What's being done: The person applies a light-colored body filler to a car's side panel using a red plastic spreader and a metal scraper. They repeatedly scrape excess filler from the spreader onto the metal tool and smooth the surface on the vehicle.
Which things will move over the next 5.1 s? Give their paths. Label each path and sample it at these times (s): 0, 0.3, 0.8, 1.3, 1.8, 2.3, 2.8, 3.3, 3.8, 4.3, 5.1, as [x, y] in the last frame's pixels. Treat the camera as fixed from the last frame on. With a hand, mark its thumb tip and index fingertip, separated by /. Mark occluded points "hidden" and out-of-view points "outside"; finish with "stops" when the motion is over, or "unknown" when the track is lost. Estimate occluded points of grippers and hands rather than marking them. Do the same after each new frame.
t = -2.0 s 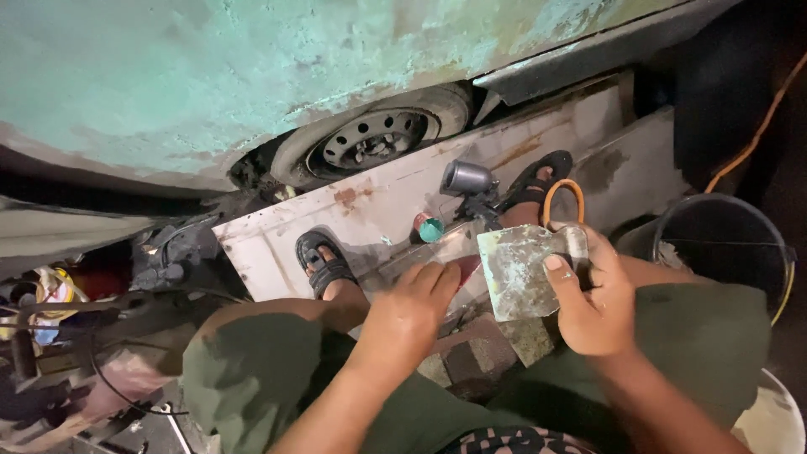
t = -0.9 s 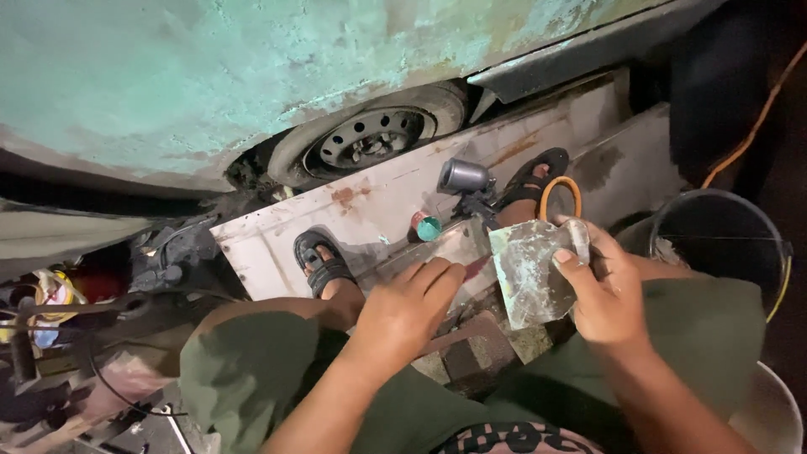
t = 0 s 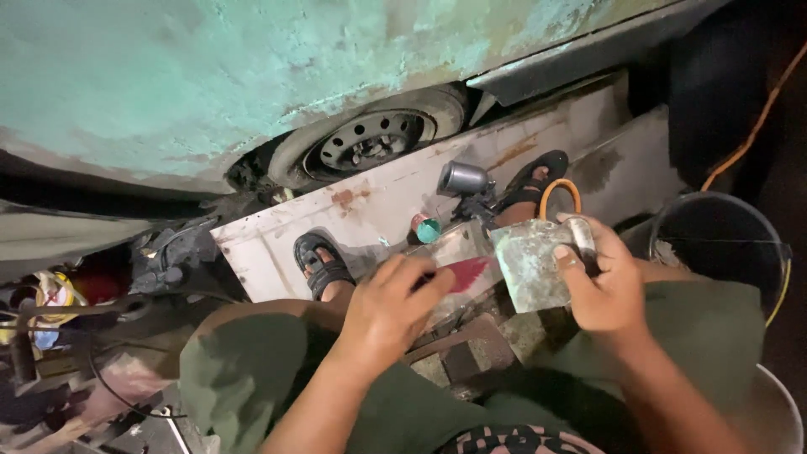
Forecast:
red plastic spreader: [456, 276] [443, 278] [422, 263] [445, 285] [451, 270] [399, 221] [382, 237] [487, 282] [526, 255] [451, 266] [380, 206]
metal scraper: [540, 264] [541, 269] [484, 319] [526, 268] [537, 269] [538, 242] [514, 245] [536, 238] [545, 236] [552, 235] [418, 206]
left hand: [411, 291]/[449, 277] [442, 263]/[424, 248] [397, 246]/[399, 232] [433, 253]/[437, 239] [423, 246]/[439, 248] [380, 234]/[387, 210] [362, 260]/[350, 224] [474, 308]/[460, 281] [538, 284]/[551, 261] [450, 297]/[464, 270] [388, 225]/[376, 211]
right hand: [562, 250]/[564, 225] [563, 255]/[571, 228] [497, 314]/[501, 288] [541, 251]/[552, 229] [559, 261]/[571, 239] [570, 268]/[559, 244] [544, 258]/[550, 241] [553, 274]/[563, 263] unknown

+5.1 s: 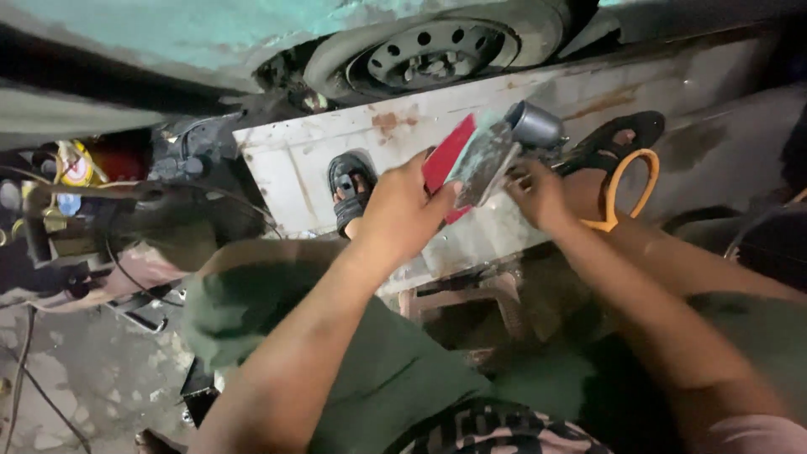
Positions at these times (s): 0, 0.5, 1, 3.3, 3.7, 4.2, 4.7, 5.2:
red plastic spreader: [448, 164] [427, 158] [405, 124] [393, 139] [389, 140] [534, 178] [568, 220] [567, 220]
metal scraper: [483, 161] [467, 147] [451, 102] [442, 98] [438, 109] [599, 182] [664, 214] [703, 225]
left hand: [453, 193]/[440, 167] [448, 166]/[445, 169] [436, 127]/[433, 131] [418, 147]/[419, 149] [417, 147]/[416, 147] [527, 194]/[537, 187] [576, 251]/[554, 243] [554, 250]/[535, 251]
right hand: [501, 181]/[509, 174] [466, 171]/[477, 154] [445, 169]/[452, 142] [341, 208]/[316, 194] [481, 194]/[480, 194] [617, 181]/[639, 157] [683, 217]/[711, 195] [721, 227]/[748, 205]

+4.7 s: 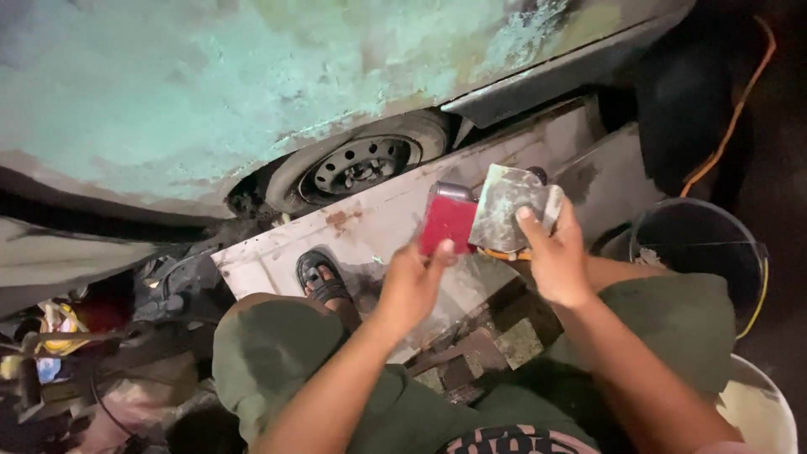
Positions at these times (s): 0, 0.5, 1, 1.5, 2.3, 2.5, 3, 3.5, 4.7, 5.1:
red plastic spreader: [448, 226] [453, 229] [452, 242] [426, 224] [415, 161] [413, 160] [416, 112] [451, 129] outside outside
metal scraper: [514, 211] [534, 209] [515, 211] [485, 224] [550, 103] outside outside outside [562, 228] [541, 237]
left hand: [455, 240]/[450, 247] [449, 249]/[444, 259] [449, 258]/[444, 257] [407, 222]/[402, 198] [394, 197]/[415, 171] [394, 156]/[403, 152] [394, 111]/[398, 108] [432, 134]/[434, 134] outside outside
right hand: [522, 208]/[536, 192] [541, 206]/[554, 190] [526, 203]/[536, 194] [519, 234]/[485, 222] [566, 109]/[558, 100] outside [531, 10]/outside outside [563, 238]/[557, 212] [548, 250]/[540, 229]

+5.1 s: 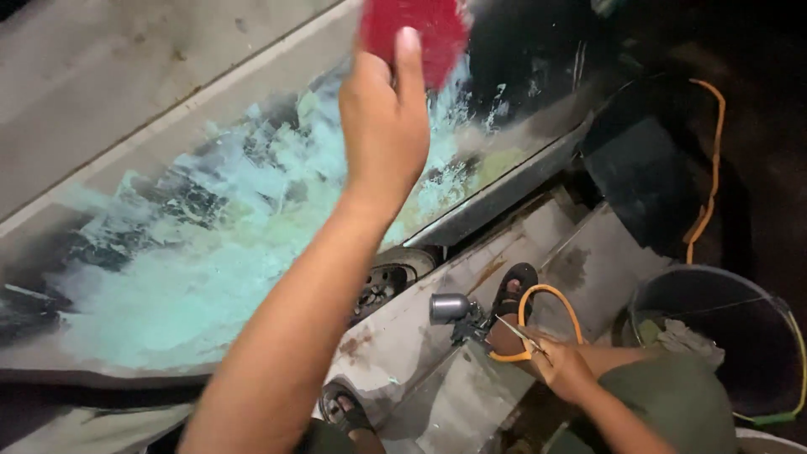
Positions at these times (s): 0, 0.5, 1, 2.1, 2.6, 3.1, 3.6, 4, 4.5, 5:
red plastic spreader: [414, 32] [405, 124] [433, 198] [370, 95] [426, 258] [396, 326] [409, 358] [411, 378] [367, 376] [409, 364]
metal scraper: [522, 338] [524, 334] [521, 334] [527, 338] [530, 328] [492, 336] [459, 335] [466, 318] [477, 351] [470, 330]
left hand: [403, 50]/[408, 59] [408, 132]/[417, 135] [420, 210]/[425, 202] [381, 103]/[375, 115] [408, 273]/[429, 260] [388, 350]/[407, 365] [414, 380]/[416, 363] [399, 380]/[408, 379] [342, 379]/[361, 363] [387, 389]/[400, 354]
right hand: [530, 350]/[520, 329] [529, 346]/[527, 352] [530, 346]/[524, 340] [538, 350]/[550, 365] [539, 340]/[550, 351] [508, 337]/[505, 318] [471, 338]/[470, 320] [487, 341]/[482, 337] [504, 369]/[494, 345] [484, 338]/[485, 336]

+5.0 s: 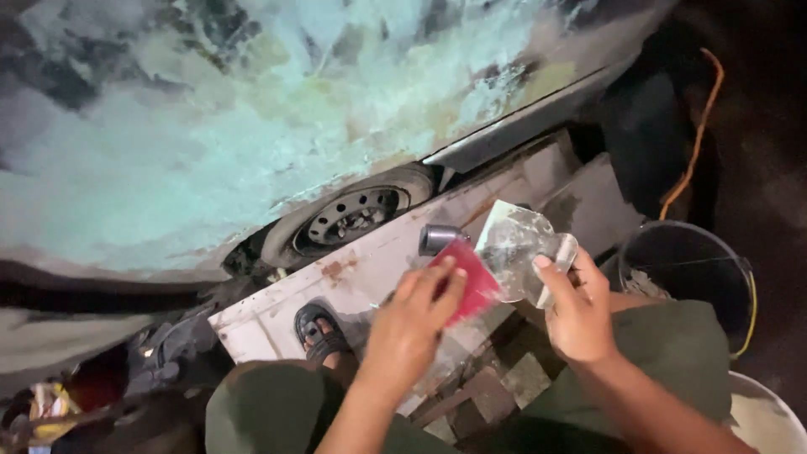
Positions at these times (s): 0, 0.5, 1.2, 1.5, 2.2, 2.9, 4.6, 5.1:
red plastic spreader: [462, 282] [447, 277] [457, 308] [457, 316] [432, 298] [450, 289] [319, 295] [316, 293]
metal scraper: [523, 253] [531, 280] [522, 279] [514, 298] [500, 293] [492, 276] [396, 310] [392, 308]
left hand: [424, 308]/[463, 269] [400, 309]/[448, 282] [465, 316]/[464, 309] [431, 322]/[468, 319] [422, 303]/[423, 299] [429, 308]/[443, 286] [321, 300]/[318, 289] unknown
right hand: [543, 263]/[538, 262] [574, 302]/[550, 281] [535, 292]/[544, 265] [531, 289]/[519, 283] [539, 310]/[523, 302] [498, 279]/[504, 271] [402, 312]/[409, 309] [404, 316]/[409, 313]

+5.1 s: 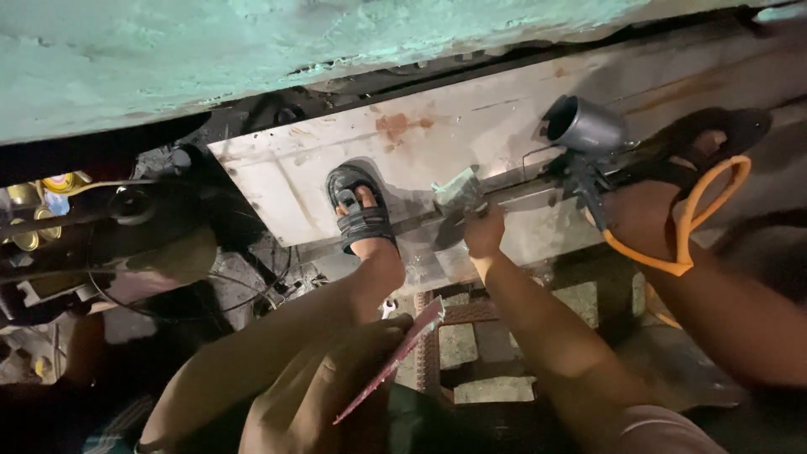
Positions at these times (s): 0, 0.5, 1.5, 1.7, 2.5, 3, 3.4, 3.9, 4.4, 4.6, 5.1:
red plastic spreader: [382, 336] [376, 326] outside outside outside outside outside outside [603, 451] outside outside
metal scraper: [459, 194] [449, 151] outside outside outside outside [750, 416] outside outside outside outside
right hand: [473, 214]/[479, 207] [460, 169]/[470, 165] outside outside outside outside outside/[793, 421] outside outside outside outside

